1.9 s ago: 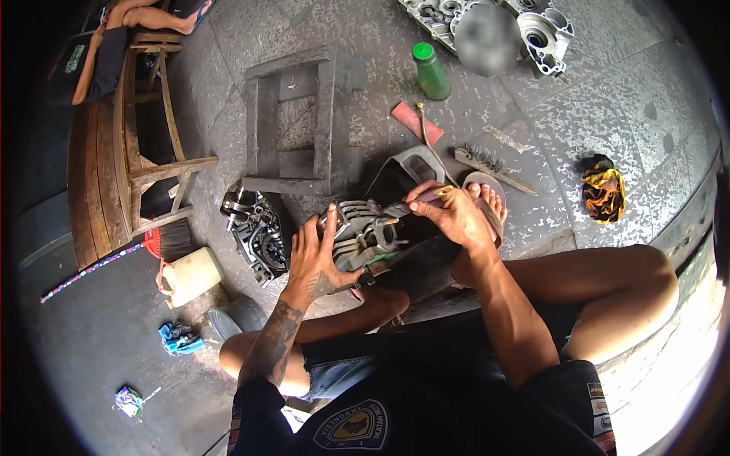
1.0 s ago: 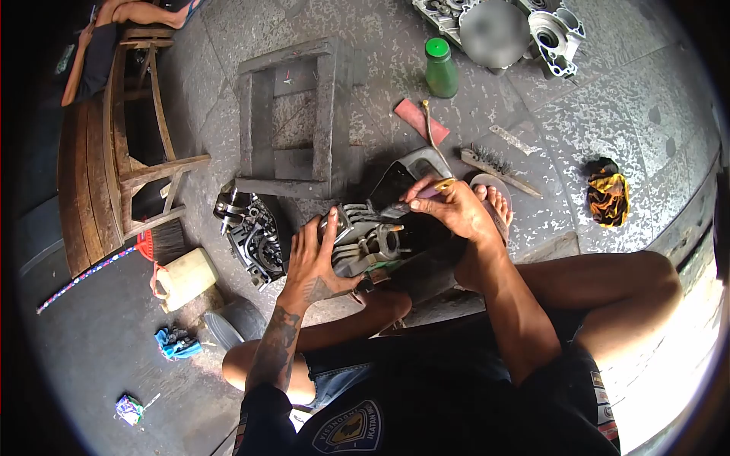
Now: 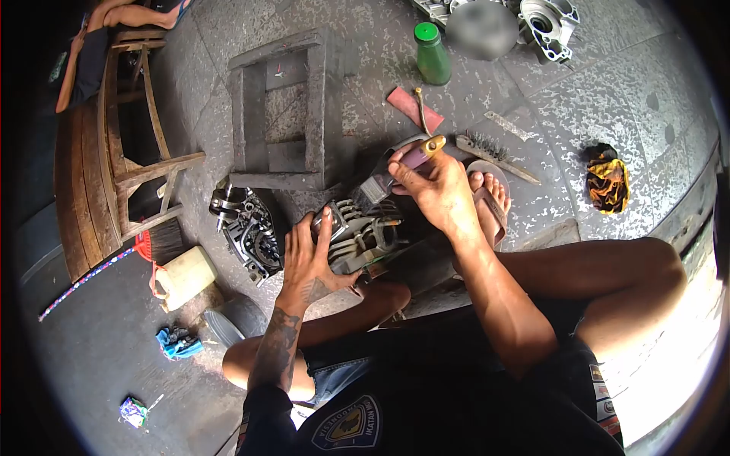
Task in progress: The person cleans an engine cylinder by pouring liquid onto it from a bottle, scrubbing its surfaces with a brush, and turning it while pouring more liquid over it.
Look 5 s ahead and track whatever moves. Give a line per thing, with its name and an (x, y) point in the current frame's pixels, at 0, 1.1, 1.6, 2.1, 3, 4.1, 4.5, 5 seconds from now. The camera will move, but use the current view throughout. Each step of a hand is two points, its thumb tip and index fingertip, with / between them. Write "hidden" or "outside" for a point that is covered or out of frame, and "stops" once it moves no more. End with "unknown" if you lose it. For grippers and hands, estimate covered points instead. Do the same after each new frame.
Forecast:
finned metal engine cylinder: (359, 236) (358, 232) (356, 228) (356, 226) (354, 229) (356, 229) (352, 235) (334, 240)
purple paintbrush with yellow tip: (398, 172) (426, 173) (417, 181) (416, 180) (416, 174) (410, 187) (414, 188) (381, 169)
left hand: (355, 273)/(325, 207) (353, 271)/(327, 206) (352, 265)/(325, 203) (353, 262)/(331, 203) (356, 266)/(335, 205) (356, 266)/(331, 201) (349, 247)/(305, 196) (303, 250)/(275, 240)
right hand: (396, 169)/(400, 165) (423, 167)/(427, 166) (406, 181)/(409, 178) (403, 178)/(406, 174) (405, 176)/(408, 174) (403, 189)/(405, 186) (405, 189)/(405, 183) (368, 173)/(364, 165)

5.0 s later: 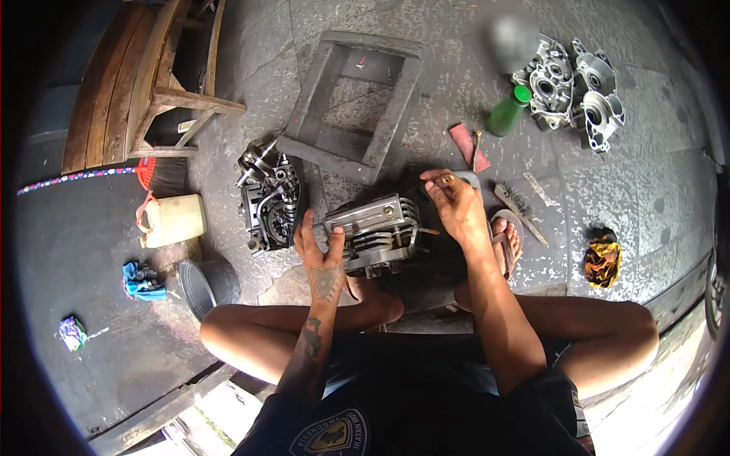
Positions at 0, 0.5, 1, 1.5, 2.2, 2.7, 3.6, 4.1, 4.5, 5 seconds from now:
purple paintbrush with yellow tip: (443, 186) (439, 182) (396, 185) (375, 194) hidden hidden hidden hidden hidden hidden
left hand: (341, 232)/(313, 214) (351, 273)/(368, 272) (349, 255)/(373, 259) (333, 260)/(347, 263) (354, 254)/(338, 258) (360, 260)/(338, 253) (336, 272)/(319, 257) (337, 256)/(331, 241) (336, 244)/(346, 236) (327, 230)/(356, 219)
right hand: (431, 186)/(429, 177) (428, 187)/(428, 183) (388, 189)/(390, 188) (365, 213)/(376, 195) (362, 244)/(354, 195) (373, 241)/(362, 200) (420, 239)/(405, 200) (414, 198)/(412, 197) (400, 234)/(404, 197) (415, 236)/(412, 199)

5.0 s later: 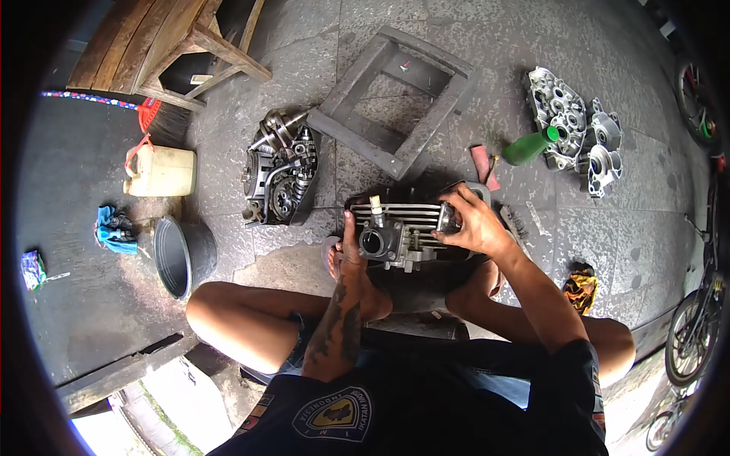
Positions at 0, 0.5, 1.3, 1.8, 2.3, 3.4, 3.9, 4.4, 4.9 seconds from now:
purple paintbrush with yellow tip: hidden hidden hidden (480, 226) (470, 225) (483, 217) (416, 231) (419, 231) (441, 224)
left hand: (341, 213)/(371, 209) (336, 208)/(366, 209) (348, 217)/(347, 218) (360, 217)/(355, 219) (354, 219)/(353, 219) (358, 227)/(356, 220) (350, 227)/(358, 218) stops
right hand: (438, 234)/(443, 199) (448, 247)/(451, 205) (439, 228)/(437, 193) (472, 221)/(475, 217) (481, 225)/(482, 220) (500, 219)/(502, 214) (422, 223)/(426, 216) (426, 227)/(433, 222) (446, 220)/(451, 216)

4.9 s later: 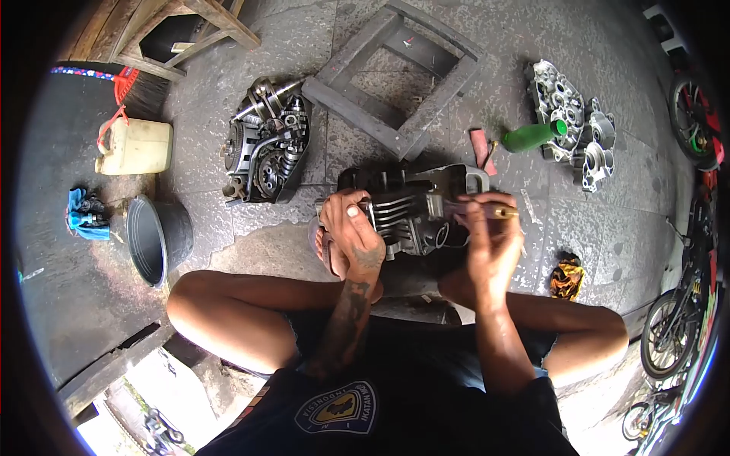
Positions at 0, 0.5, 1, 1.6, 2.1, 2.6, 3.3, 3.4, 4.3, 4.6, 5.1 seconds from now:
finned metal engine cylinder: (399, 217) (398, 219) (398, 218) (385, 219) (387, 217) (389, 219) (402, 214) (400, 211) (389, 202) (388, 203) (383, 208)
purple paintbrush with yellow tip: (461, 209) (438, 218) (414, 246) (443, 250) (450, 263) (459, 266) (496, 189) (487, 184) (433, 154) (437, 157) (418, 185)
left hand: (355, 209)/(364, 197) (357, 209)/(366, 198) (353, 213)/(371, 196) (351, 214)/(373, 197) (355, 212)/(374, 196) (356, 211)/(375, 195) (388, 212)/(368, 200) (392, 212)/(368, 202) (417, 238)/(394, 208) (418, 237)/(396, 208) (420, 232)/(389, 197)
right hand: (467, 205)/(471, 201) (461, 210)/(466, 202) (409, 251)/(409, 241) (437, 252)/(440, 246) (449, 257)/(450, 250) (454, 269)/(459, 262) (508, 180)/(507, 179) (480, 177)/(481, 176) (429, 160)/(431, 153) (431, 165)/(433, 162) (411, 188)/(411, 185)

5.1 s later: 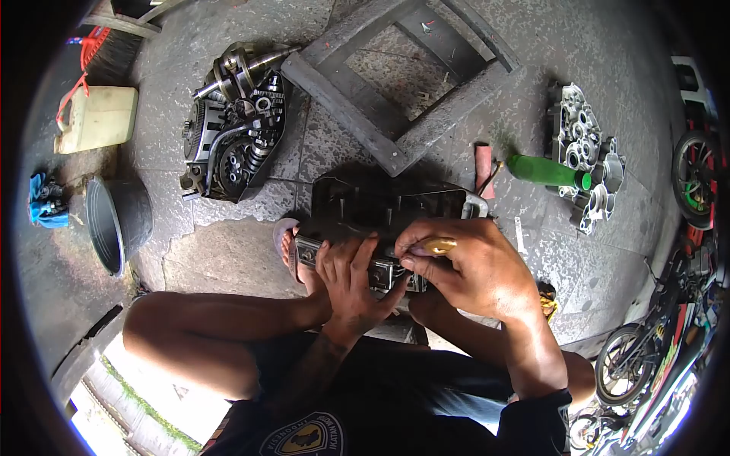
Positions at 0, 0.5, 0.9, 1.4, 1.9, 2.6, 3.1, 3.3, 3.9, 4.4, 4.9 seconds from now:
finned metal engine cylinder: (365, 245) (368, 233) (365, 236) (360, 245) (353, 240) (350, 242) (348, 236) (352, 236) (352, 224) stops
purple paintbrush with yellow tip: (420, 251) (457, 207) (475, 209) (324, 213) (334, 201) (314, 207) (321, 199) (393, 198) (373, 192) (390, 189) (385, 188)
left hand: (404, 275)/(376, 238) (403, 277)/(372, 243) (403, 279)/(369, 248) (405, 282)/(365, 255) (408, 283)/(359, 252) (411, 285)/(365, 250) (410, 284)/(368, 253) (411, 284)/(367, 249) (407, 281)/(366, 247) (413, 285)/(369, 245) (410, 281)/(372, 244)
right hand: (410, 254)/(410, 248) (446, 206)/(450, 199) (465, 211)/(466, 204) (330, 224)/(332, 215) (328, 215)/(327, 203) (313, 216)/(308, 207) (325, 211)/(321, 202) (377, 206)/(377, 200) (370, 196)/(368, 188) (384, 190)/(384, 186) (376, 193)/(376, 186)

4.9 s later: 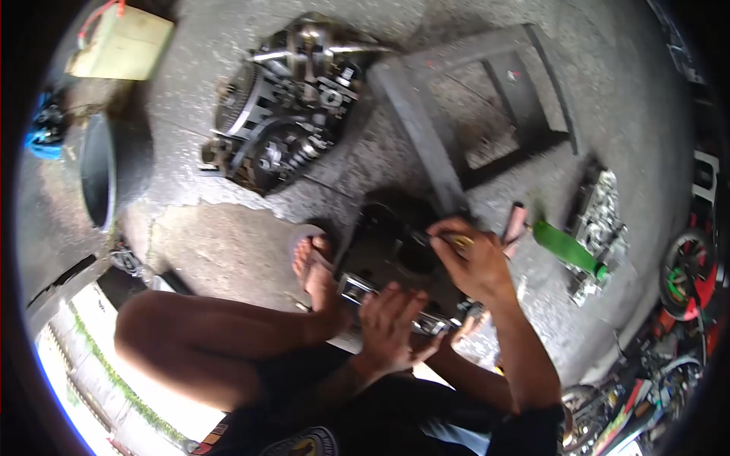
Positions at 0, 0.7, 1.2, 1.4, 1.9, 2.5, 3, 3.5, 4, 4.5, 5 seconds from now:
finned metal engine cylinder: (404, 262) (410, 271) (427, 285) (424, 295) (436, 317) (405, 292) (410, 295) (406, 326) (409, 330) (426, 343) (411, 326)
purple paintbrush with yellow tip: (447, 241) (493, 271) (509, 275) (518, 271) (488, 290) (491, 290) (490, 321) (511, 323) (496, 300) (512, 299) (505, 326)
left hand: (442, 331)/(422, 295) (442, 332)/(421, 293) (443, 329)/(430, 296) (443, 331)/(430, 298) (418, 338)/(457, 303) (384, 291)/(371, 279) (395, 291)/(391, 278) (384, 349)/(360, 302) (390, 359)/(362, 301) (409, 369)/(395, 314) (391, 351)/(369, 299)
right hand: (437, 243)/(437, 235) (492, 270)/(492, 260) (506, 273)/(505, 269) (517, 266)/(516, 260) (494, 284)/(487, 275) (501, 286)/(491, 277) (500, 315)/(494, 306) (532, 322)/(518, 314) (500, 297)/(497, 292) (516, 302)/(516, 291) (511, 323)/(513, 315)

